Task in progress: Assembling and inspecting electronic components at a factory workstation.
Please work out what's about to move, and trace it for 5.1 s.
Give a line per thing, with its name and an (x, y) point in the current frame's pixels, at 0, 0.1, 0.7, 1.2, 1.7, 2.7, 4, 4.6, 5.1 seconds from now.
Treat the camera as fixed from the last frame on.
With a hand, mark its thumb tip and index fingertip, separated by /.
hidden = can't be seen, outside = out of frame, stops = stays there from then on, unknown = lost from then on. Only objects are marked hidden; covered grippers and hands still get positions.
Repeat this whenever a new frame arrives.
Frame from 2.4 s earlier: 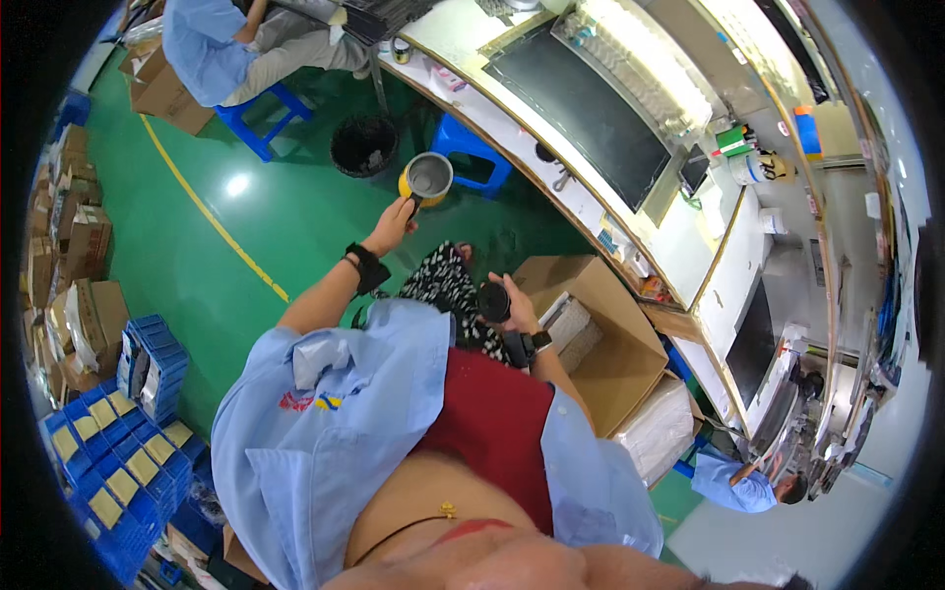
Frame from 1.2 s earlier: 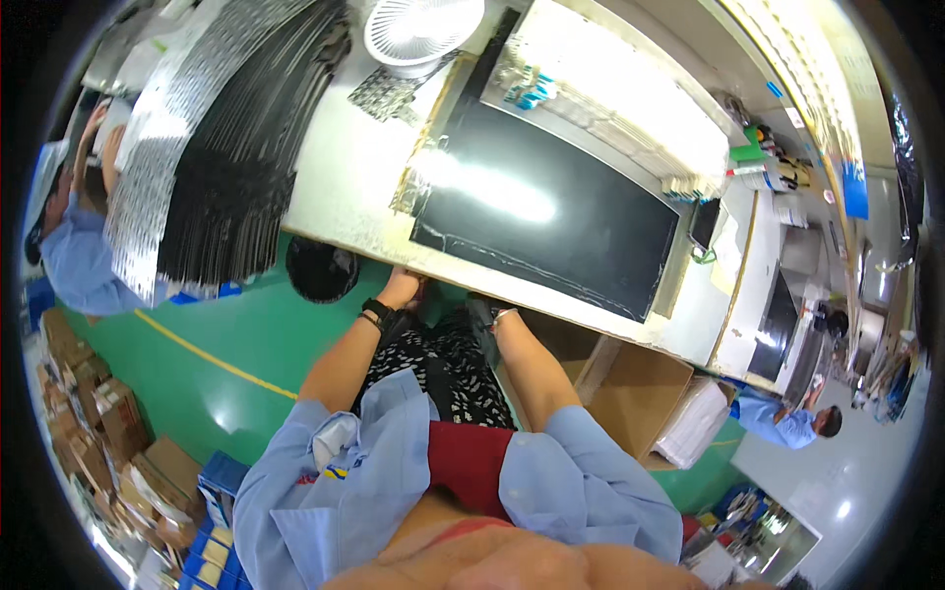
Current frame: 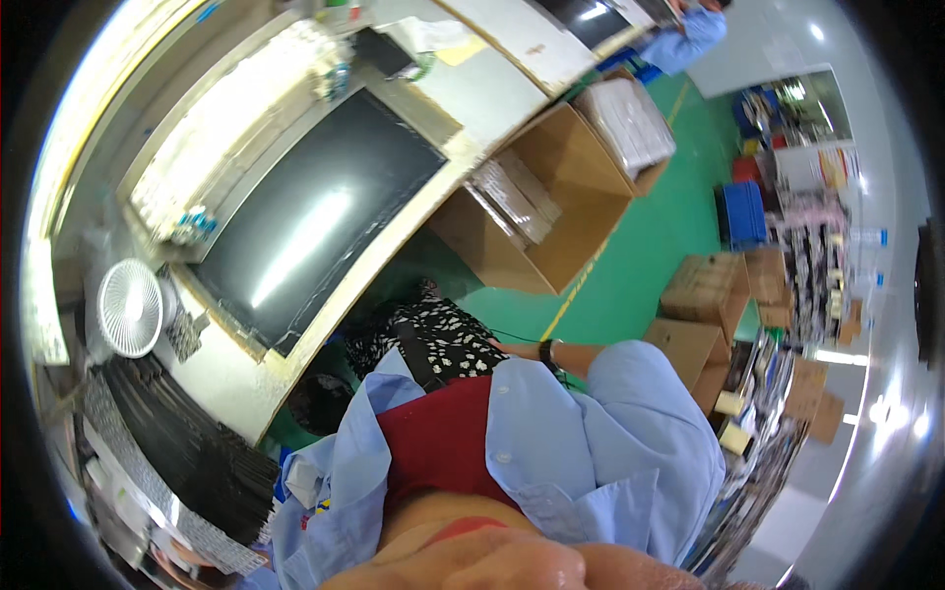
stack of translucent keyboard membrane sheets: (493, 215) (493, 215) (493, 215) (493, 215) (445, 183) (473, 210) (470, 233) (561, 360) (624, 224)
right hand: (482, 351)/(477, 359) (481, 350)/(473, 344) (479, 303)/(479, 302) (436, 128)/(431, 131) (449, 199)/(461, 177) (456, 205)/(488, 174) (454, 251)/(476, 217) (541, 391)/(563, 368) (626, 252)/(663, 236)

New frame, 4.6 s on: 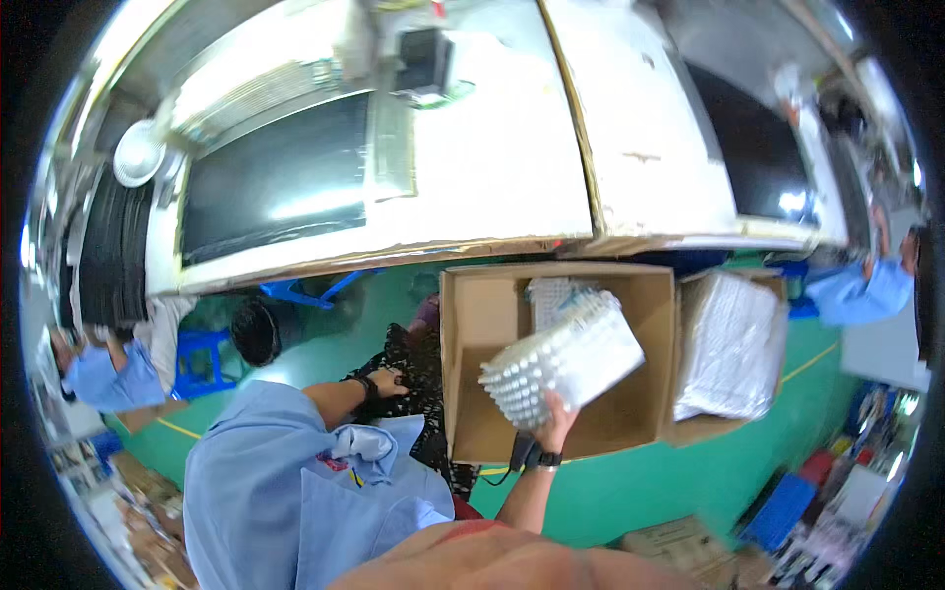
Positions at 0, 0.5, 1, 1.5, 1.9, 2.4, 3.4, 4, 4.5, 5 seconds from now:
stack of translucent keyboard membrane sheets: (564, 363) (634, 228) (424, 160) (312, 130) stops
stack of translucent keyboard membrane sheets: (552, 299) (552, 299) (552, 299) (552, 299) (552, 299) (549, 202) (533, 209) (604, 214) (475, 465) outside
left hand: (406, 391)/(399, 374) (363, 322)/(361, 322) (325, 343)/(324, 340) (331, 309)/(332, 310) (408, 282)/(403, 277) (429, 322)/(425, 299) (432, 319)/(424, 306) (477, 293)/(462, 286) (531, 368)/(448, 329) (342, 517)/(260, 492)
right hand: (542, 393)/(565, 372) (634, 256)/(672, 241) (406, 182)/(405, 150) (380, 231)/(374, 192) (549, 228)/(561, 216) (535, 202)/(544, 201) (518, 212)/(531, 208) (590, 227)/(606, 215) (473, 287)/(508, 217) (340, 494)/(286, 516)

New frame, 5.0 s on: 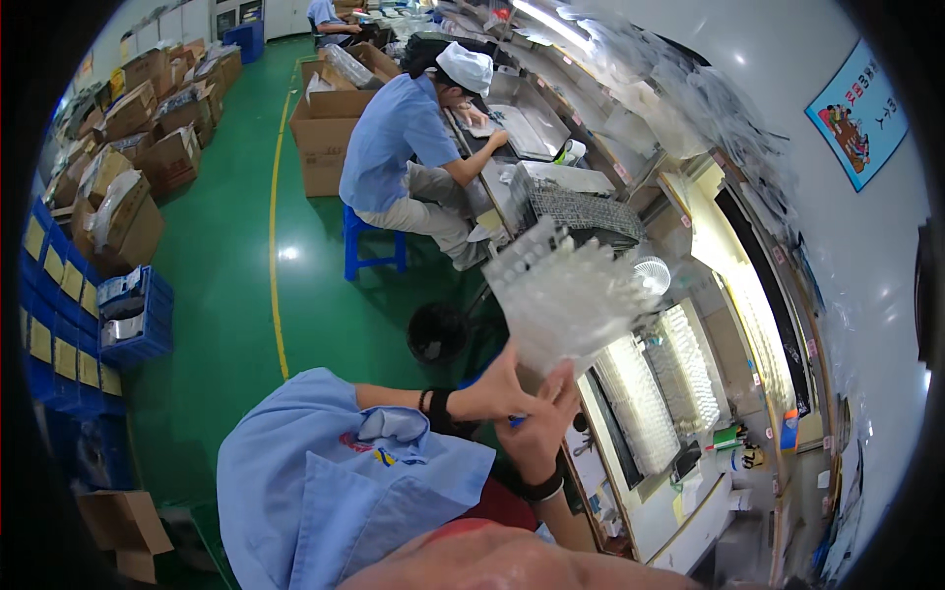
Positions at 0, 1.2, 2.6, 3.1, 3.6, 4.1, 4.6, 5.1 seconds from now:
stack of translucent keyboard membrane sheets: (569, 302) (599, 376) (644, 393) (644, 397) (644, 397) (644, 397) (623, 393) (614, 417)
left hand: (553, 414)/(549, 341) (587, 333)/(589, 324) (622, 327)/(611, 324) (639, 319)/(635, 309) (715, 249)/(726, 262) (671, 306)/(673, 322) (620, 321)/(616, 331) (603, 340)/(600, 354)
right hand: (499, 405)/(563, 365) (654, 418)/(627, 401) (684, 450)/(670, 444) (692, 477)/(694, 477) (610, 436)/(606, 435) (611, 463)/(607, 458) (670, 379)/(662, 384) (649, 404)/(632, 412)

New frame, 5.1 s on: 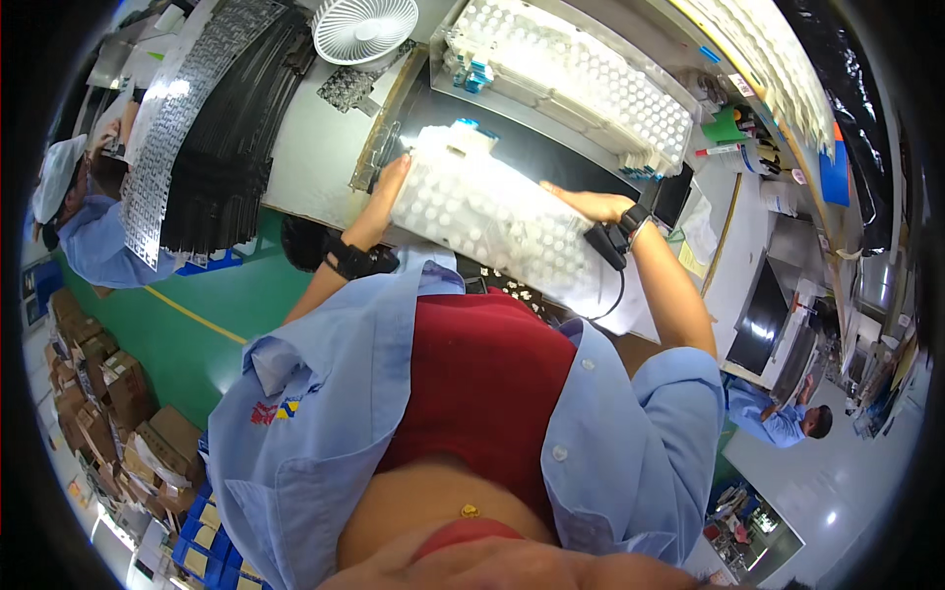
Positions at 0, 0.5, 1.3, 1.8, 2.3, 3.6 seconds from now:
stack of translucent keyboard membrane sheets: (509, 229) (519, 211) (519, 214) (522, 216) (521, 220) (488, 201)
left hand: (398, 160)/(423, 161) (405, 164)/(405, 139) (422, 146)/(429, 125) (424, 175)/(433, 152) (428, 145)/(447, 119) (431, 155)/(433, 132)
right hand: (546, 187)/(538, 190) (523, 178)/(531, 150) (506, 219)/(491, 193) (487, 218)/(491, 198) (486, 216)/(492, 196) (492, 203)/(507, 175)

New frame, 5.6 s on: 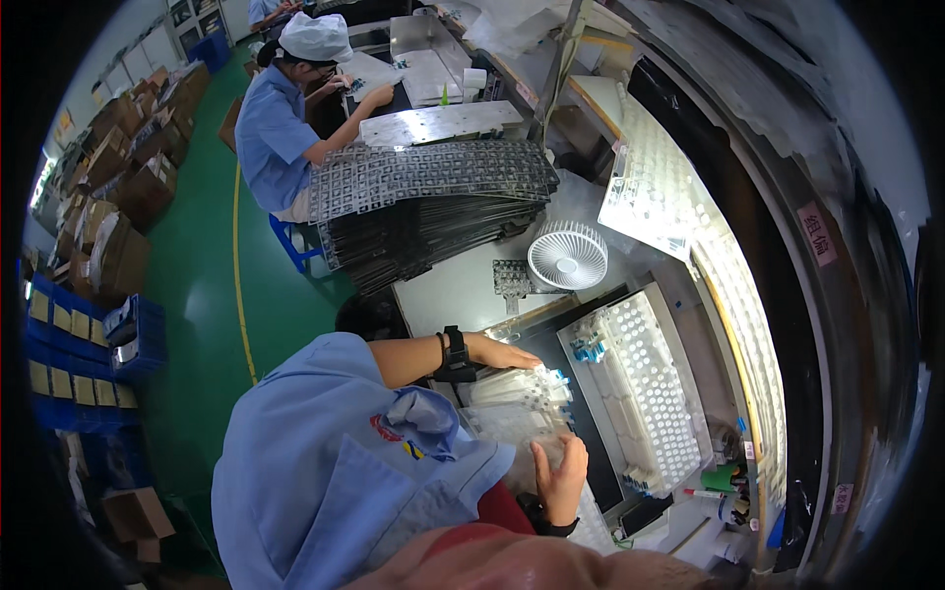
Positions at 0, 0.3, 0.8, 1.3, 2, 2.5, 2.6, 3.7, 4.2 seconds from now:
stack of translucent keyboard membrane sheets: (539, 450) (535, 450) (544, 442) (549, 469) (549, 467) stops
left hand: (534, 366)/(542, 370) (534, 349)/(542, 341) (512, 422)/(527, 427) (524, 370)/(539, 356) (515, 379)/(514, 380) (522, 360)/(540, 357) (523, 360)/(540, 358) (541, 342)/(544, 347) (534, 364)/(531, 366)
right hand: (534, 447)/(558, 439) (536, 447)/(560, 439) (529, 454)/(557, 440) (521, 456)/(542, 443) (523, 450)/(547, 436) (517, 452)/(548, 435) (517, 451)/(547, 434) (514, 467)/(546, 448) (524, 458)/(554, 441)

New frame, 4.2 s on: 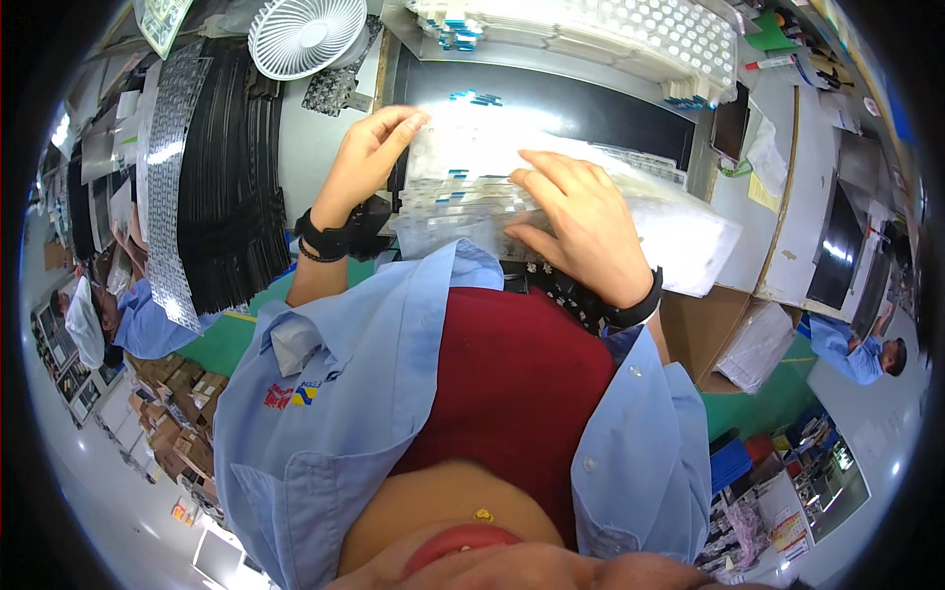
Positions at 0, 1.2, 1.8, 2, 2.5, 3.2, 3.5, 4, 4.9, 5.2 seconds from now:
left hand: (418, 128)/(425, 128) (429, 128)/(434, 112) (439, 125)/(440, 96) (432, 139)/(430, 111) (427, 145)/(432, 123) (416, 161)/(422, 164) (420, 131)/(423, 110) (435, 128)/(439, 107) (436, 136)/(436, 118) (428, 171)/(434, 177)
right hand: (521, 227)/(524, 180) (529, 254)/(507, 202) (527, 240)/(510, 191) (526, 239)/(512, 189) (525, 235)/(512, 186) (526, 237)/(513, 182) (525, 234)/(522, 170) (523, 238)/(517, 172) (530, 240)/(524, 167) (536, 240)/(529, 175)

